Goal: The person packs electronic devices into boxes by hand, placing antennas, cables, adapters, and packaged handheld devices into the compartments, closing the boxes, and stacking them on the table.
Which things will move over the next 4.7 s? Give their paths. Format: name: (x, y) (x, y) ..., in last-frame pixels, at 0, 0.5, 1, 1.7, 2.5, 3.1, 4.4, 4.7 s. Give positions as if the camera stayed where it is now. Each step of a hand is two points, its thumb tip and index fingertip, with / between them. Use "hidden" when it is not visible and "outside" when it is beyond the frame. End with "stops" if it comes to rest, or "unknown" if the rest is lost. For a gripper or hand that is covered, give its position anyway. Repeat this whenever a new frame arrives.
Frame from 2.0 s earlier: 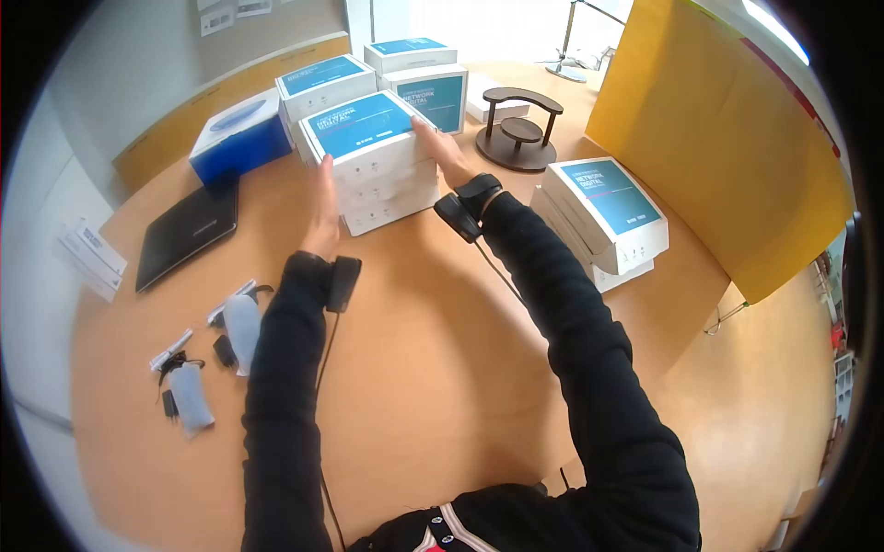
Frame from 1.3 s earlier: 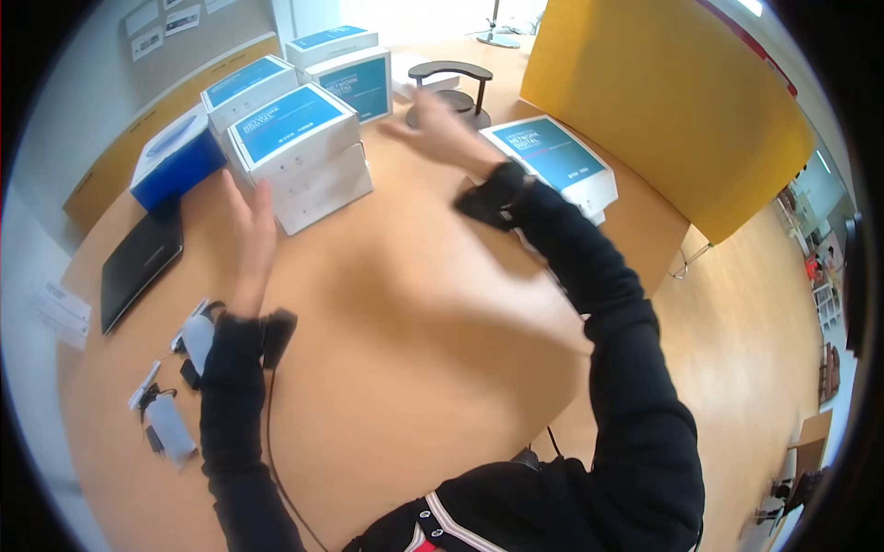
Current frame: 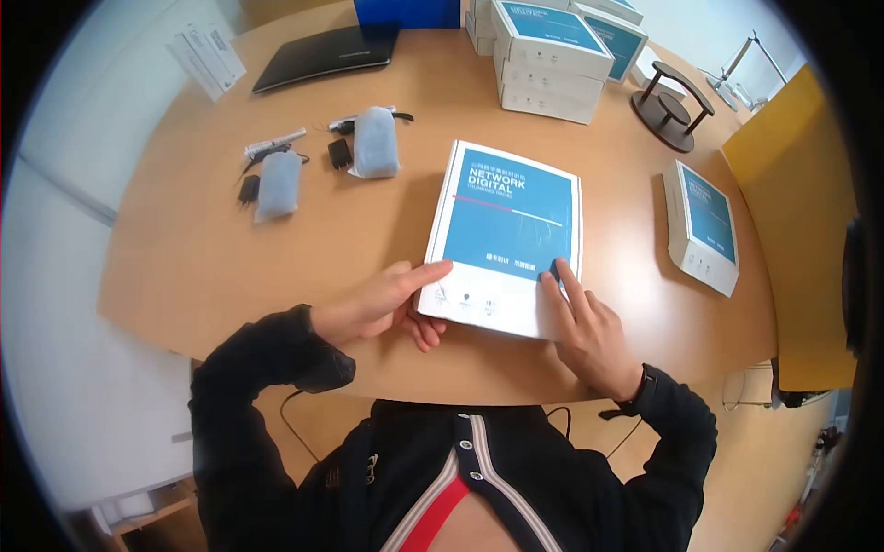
white and teal cardboard radio box: (504, 239) (507, 237) (509, 209) (505, 207) (509, 199) stops
antenna in clear sleeve: (356, 119) (356, 119) (356, 119) (356, 119) (478, 186) (485, 209) hidden hidden
black wrist strap: (402, 116) (402, 116) (402, 116) (402, 116) (402, 116) (384, 116) (500, 179) (504, 201)
left hand: (444, 260)/(453, 297) (429, 280)/(432, 267) (451, 284)/(446, 205) (336, 104)/(333, 102) (442, 164)/(448, 150) (334, 129)/(334, 119) (464, 174)/(456, 172) (461, 198)/(454, 196)
right hand: (570, 326)/(551, 278) (610, 90)/(615, 80) (593, 65)/(597, 79) (575, 89)/(580, 71) (497, 198)/(498, 175) (517, 200)/(515, 189) (537, 188)/(533, 182) (535, 192)/(534, 192)

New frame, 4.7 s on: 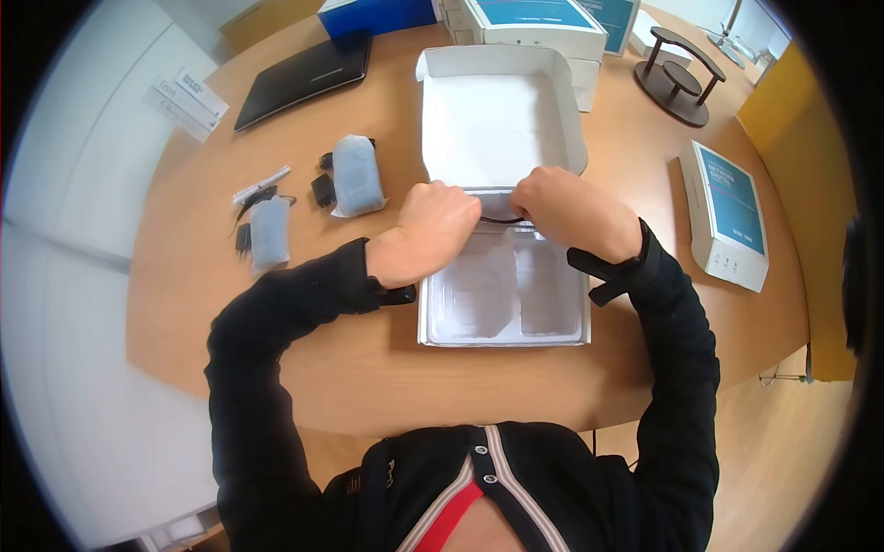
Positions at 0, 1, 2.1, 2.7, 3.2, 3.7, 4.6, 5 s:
black wrist strap: (501, 221) (480, 214) (472, 217) stops
coiled black USB cable: (327, 160) (327, 160) (485, 205) (479, 231) stops
handheld radio in translucent bag: (356, 175) (356, 175) (356, 175) (365, 185) (387, 166) (494, 256) (539, 295) (540, 298)
left hand: (452, 226)/(445, 225) (317, 155)/(315, 144) (446, 218)/(449, 193) (388, 172)/(371, 152) (408, 190)/(369, 128) (521, 317)/(480, 197) (437, 302)/(436, 259) (342, 195)/(331, 169)
right hand: (533, 209)/(532, 210) (545, 235)/(543, 236) (582, 181)/(556, 168) (550, 213)/(536, 199) (504, 227)/(497, 176) (476, 217)/(487, 177) (521, 248)/(528, 236) (538, 257)/(514, 223)

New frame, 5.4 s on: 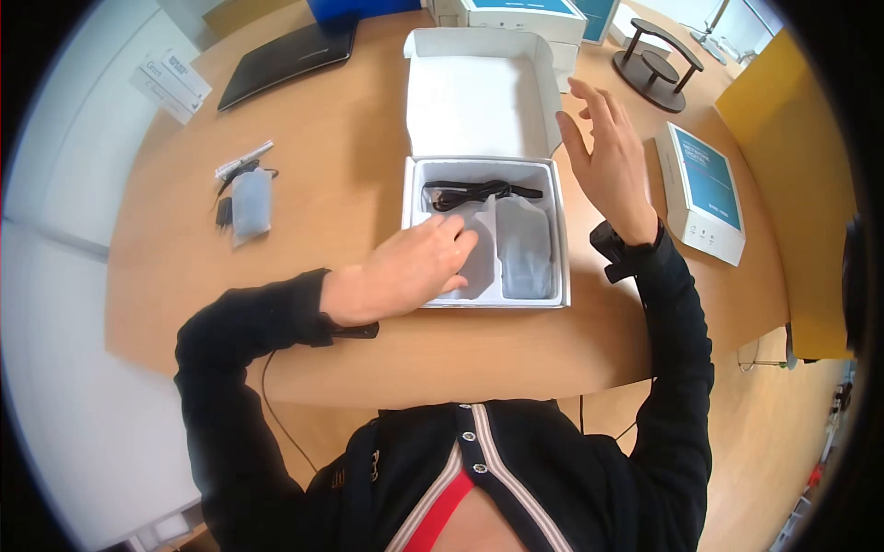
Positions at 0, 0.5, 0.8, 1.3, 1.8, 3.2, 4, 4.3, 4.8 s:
white and teal cardboard radio box: (485, 200) (481, 202) (482, 211) (481, 249) (483, 261) (475, 220) (411, 59) stops
black power adapter: (361, 194) (447, 266) (447, 266) hidden hidden hidden hidden hidden hidden
left hand: (456, 286)/(465, 245) (396, 195)/(394, 173) (394, 215)/(390, 173) (379, 238)/(386, 203) (411, 344)/(400, 283) (431, 301)/(425, 229) (370, 100)/(365, 64) (366, 98)/(369, 63) (411, 133)/(397, 83)
right hand: (559, 123)/(569, 90) (553, 122)/(536, 105) (557, 167)/(555, 146) (574, 221)/(534, 187) (548, 332)/(575, 273) (555, 259)/(547, 218) (488, 124)/(474, 110) (571, 162)/(561, 141) (734, 220)/(740, 225)

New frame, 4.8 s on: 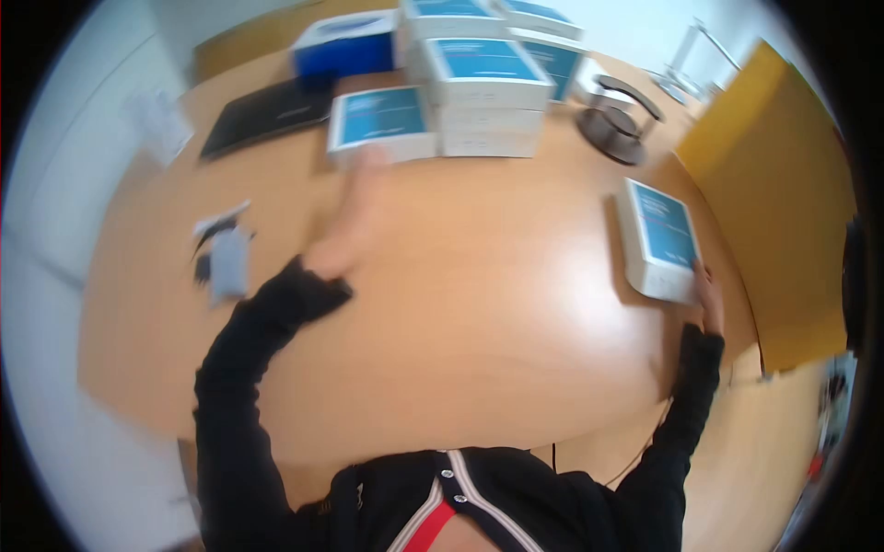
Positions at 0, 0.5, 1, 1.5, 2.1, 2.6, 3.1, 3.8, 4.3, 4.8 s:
white and teal cardboard radio box: (659, 239) (563, 280) (434, 315) (419, 308) (419, 277) (434, 270) (422, 278) stops
antenna in clear sleeve: (221, 217) (221, 217) (221, 217) (221, 217) (221, 217) (221, 217) (222, 196) (388, 244) (404, 262) (404, 262)
coiled black USB cable: (218, 228) (218, 228) (218, 228) (218, 228) (218, 228) (218, 228) (218, 228) (218, 228) (218, 188) (428, 253)
left hand: (384, 203)/(372, 153) (435, 337)/(436, 262) (353, 361)/(373, 317) (357, 352)/(323, 268) (367, 351)/(336, 282) (208, 215)/(210, 207) (206, 217)/(209, 209) (207, 218)/(210, 208) (210, 207)/(212, 200) (392, 263)/(393, 253)
right hand: (695, 261)/(702, 263) (628, 284)/(624, 272) (512, 391)/(498, 342) (510, 249)/(499, 226) (481, 119)/(492, 116) (484, 132)/(501, 106) (471, 150)/(477, 109) (421, 259)/(434, 250) (426, 238)/(428, 221) (459, 223)/(456, 195)

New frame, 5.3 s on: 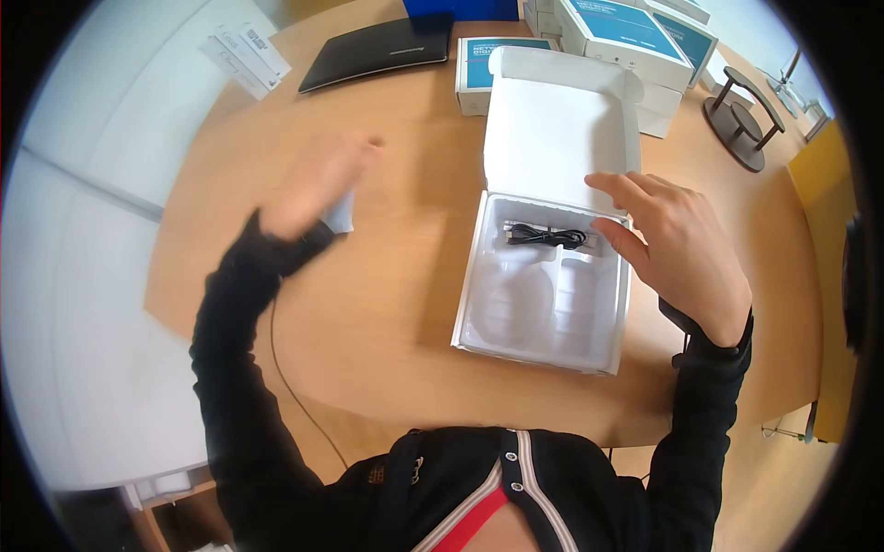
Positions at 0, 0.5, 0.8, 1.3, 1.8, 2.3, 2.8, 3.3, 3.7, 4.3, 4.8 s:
black wrist strap: (343, 151) (340, 138) (515, 183) (568, 223) (558, 236) (556, 232) (566, 267) stops
handheld radio in translucent bag: (340, 214) (340, 214) (340, 214) (340, 214) (340, 214) (340, 214) (340, 214) (340, 214) (340, 214) (348, 189) (598, 279)
black power adapter: (301, 201) (301, 201) (301, 201) (301, 201) (301, 201) (301, 201) (301, 201) (405, 192) (462, 258) (522, 332) (522, 332)
left hand: (372, 162)/(374, 149) (315, 149)/(312, 147) (447, 158)/(447, 150) (532, 203)/(531, 196) (507, 219)/(507, 214) (495, 234)/(490, 230) (291, 201)/(291, 171) (405, 223)/(400, 171) (496, 336)/(484, 310) (368, 206)/(335, 159) (525, 360)/(531, 231)
right hand: (608, 219)/(606, 187) (601, 235)/(599, 199) (562, 230)/(572, 142) (579, 228)/(592, 229) (591, 237)/(593, 242) (601, 247)/(600, 249) (597, 250)/(604, 245) (625, 247)/(629, 230) (636, 252)/(643, 236) (578, 281)/(585, 244) (603, 246)/(595, 216)

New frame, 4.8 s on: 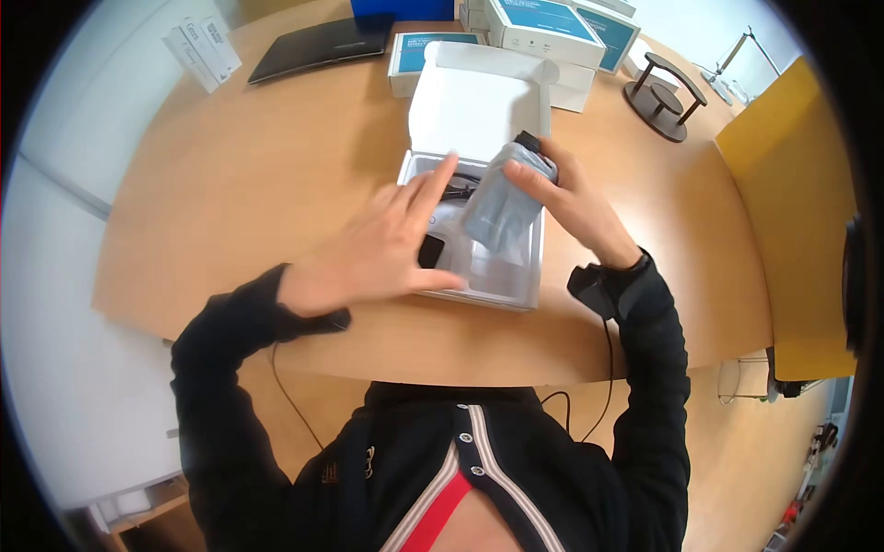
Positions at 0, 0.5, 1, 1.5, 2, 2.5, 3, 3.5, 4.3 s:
white and teal cardboard radio box: (474, 196) (474, 196) (474, 196) (489, 208) (492, 216) (492, 254) (487, 258) (489, 262) (484, 224)
handheld radio in translucent bag: (507, 196) (516, 263) (521, 260) (521, 260) (521, 260) hidden hidden hidden hidden
left hand: (450, 281)/(443, 157) (433, 313)/(410, 223) (396, 176)/(386, 141) (396, 188)/(410, 169) (394, 196)/(412, 180) (387, 215)/(405, 195) (405, 326)/(392, 276) (411, 331)/(410, 277) (427, 305)/(429, 213)
right hand: (506, 163)/(502, 152) (499, 219)/(509, 208) (542, 142)/(560, 132) (563, 157)/(558, 148) (562, 196)/(565, 180) (570, 243)/(547, 200) (568, 300)/(583, 251) (540, 352)/(573, 293) (538, 293)/(558, 211)

